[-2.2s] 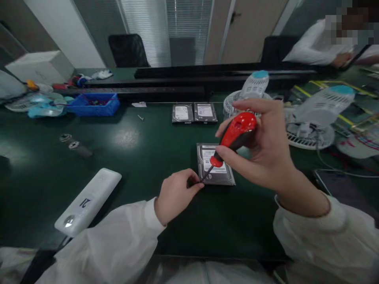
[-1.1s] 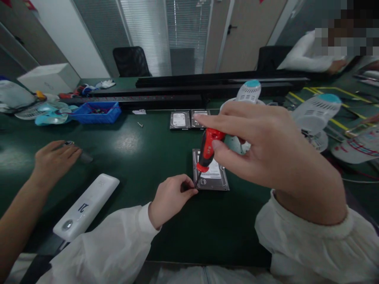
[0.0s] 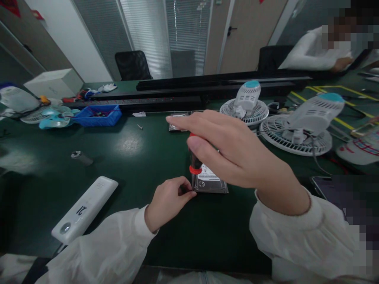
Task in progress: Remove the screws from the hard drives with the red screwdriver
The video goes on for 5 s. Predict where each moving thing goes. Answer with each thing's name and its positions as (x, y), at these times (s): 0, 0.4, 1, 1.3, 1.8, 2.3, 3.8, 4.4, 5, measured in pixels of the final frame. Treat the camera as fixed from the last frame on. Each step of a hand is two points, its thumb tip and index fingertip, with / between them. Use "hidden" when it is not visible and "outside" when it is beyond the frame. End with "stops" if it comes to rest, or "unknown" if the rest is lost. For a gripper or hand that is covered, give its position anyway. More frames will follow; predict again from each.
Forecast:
red and black screwdriver: (195, 160) (201, 150) (197, 150) (198, 149) (196, 152) (202, 161) (201, 163) (202, 155) (195, 154)
right hand: (191, 141)/(168, 122) (186, 145)/(168, 130) (185, 154)/(170, 117) (181, 151)/(178, 136) (182, 157)/(173, 136) (196, 151)/(179, 130) (189, 150)/(176, 123) (196, 157)/(185, 130) (191, 158)/(186, 141)

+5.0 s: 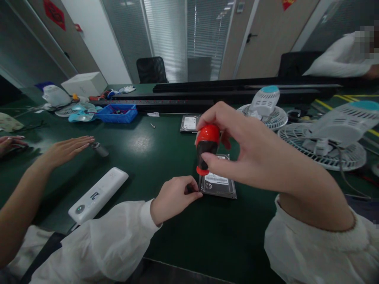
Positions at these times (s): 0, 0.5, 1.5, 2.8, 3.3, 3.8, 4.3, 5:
red and black screwdriver: (206, 151) (206, 153) (216, 147) (212, 150) (216, 157) (212, 154) (212, 164) (213, 164)
right hand: (202, 155)/(199, 138) (205, 146)/(181, 130) (203, 146)/(187, 136) (200, 153)/(190, 137) (211, 147)/(197, 134) (211, 152)/(205, 144) (208, 146)/(196, 133) (208, 148)/(189, 120)

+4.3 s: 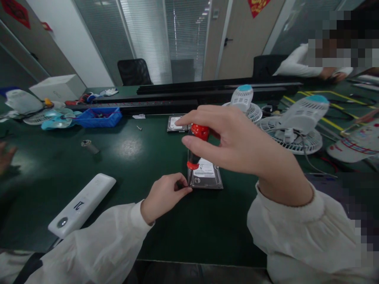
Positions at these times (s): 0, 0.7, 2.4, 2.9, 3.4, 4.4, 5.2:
red and black screwdriver: (194, 156) (195, 156) (197, 144) (197, 152) (196, 149) (194, 155) (193, 142)
left hand: (190, 188)/(186, 189) (190, 188)/(186, 189) (211, 244)/(197, 248) unknown
right hand: (188, 140)/(178, 129) (189, 141)/(170, 117) (187, 147)/(172, 134) (193, 148)/(172, 134) (189, 149)/(171, 134) (187, 143)/(174, 131) (188, 145)/(185, 138)

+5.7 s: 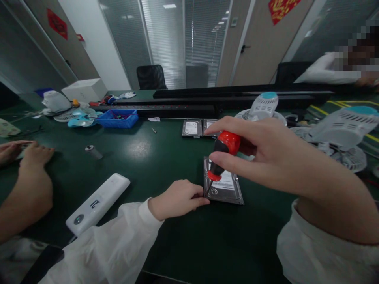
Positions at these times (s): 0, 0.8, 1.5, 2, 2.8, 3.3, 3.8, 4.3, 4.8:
red and black screwdriver: (221, 153) (221, 163) (222, 162) (220, 162) (221, 160) (215, 160) (216, 161) (219, 159) (215, 162)
right hand: (212, 158)/(206, 137) (214, 151)/(204, 130) (213, 148)/(204, 126) (216, 150)/(199, 126) (208, 147)/(199, 119) (204, 146)/(194, 127) (205, 151)/(197, 128) (215, 149)/(195, 126) (210, 151)/(193, 123)

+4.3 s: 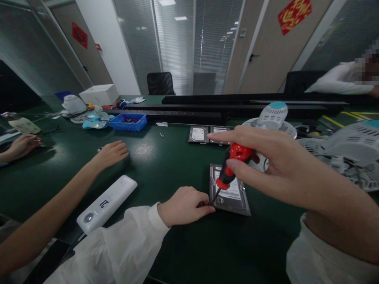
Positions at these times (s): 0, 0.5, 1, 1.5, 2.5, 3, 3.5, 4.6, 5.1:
right hand: (225, 160)/(206, 137) (221, 162)/(204, 133) (218, 160)/(205, 134) (230, 159)/(207, 135) (225, 162)/(212, 137) (220, 161)/(213, 140) (221, 162)/(208, 139) (226, 164)/(214, 142) (232, 166)/(222, 148)

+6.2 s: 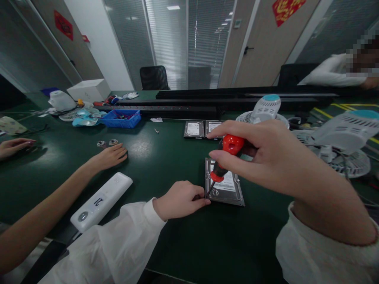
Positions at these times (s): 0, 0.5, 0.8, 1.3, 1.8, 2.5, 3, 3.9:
right hand: (212, 155)/(208, 141) (219, 159)/(203, 133) (216, 155)/(206, 137) (219, 158)/(202, 135) (211, 154)/(205, 130) (215, 153)/(207, 134) (208, 159)/(206, 134) (212, 154)/(209, 134)

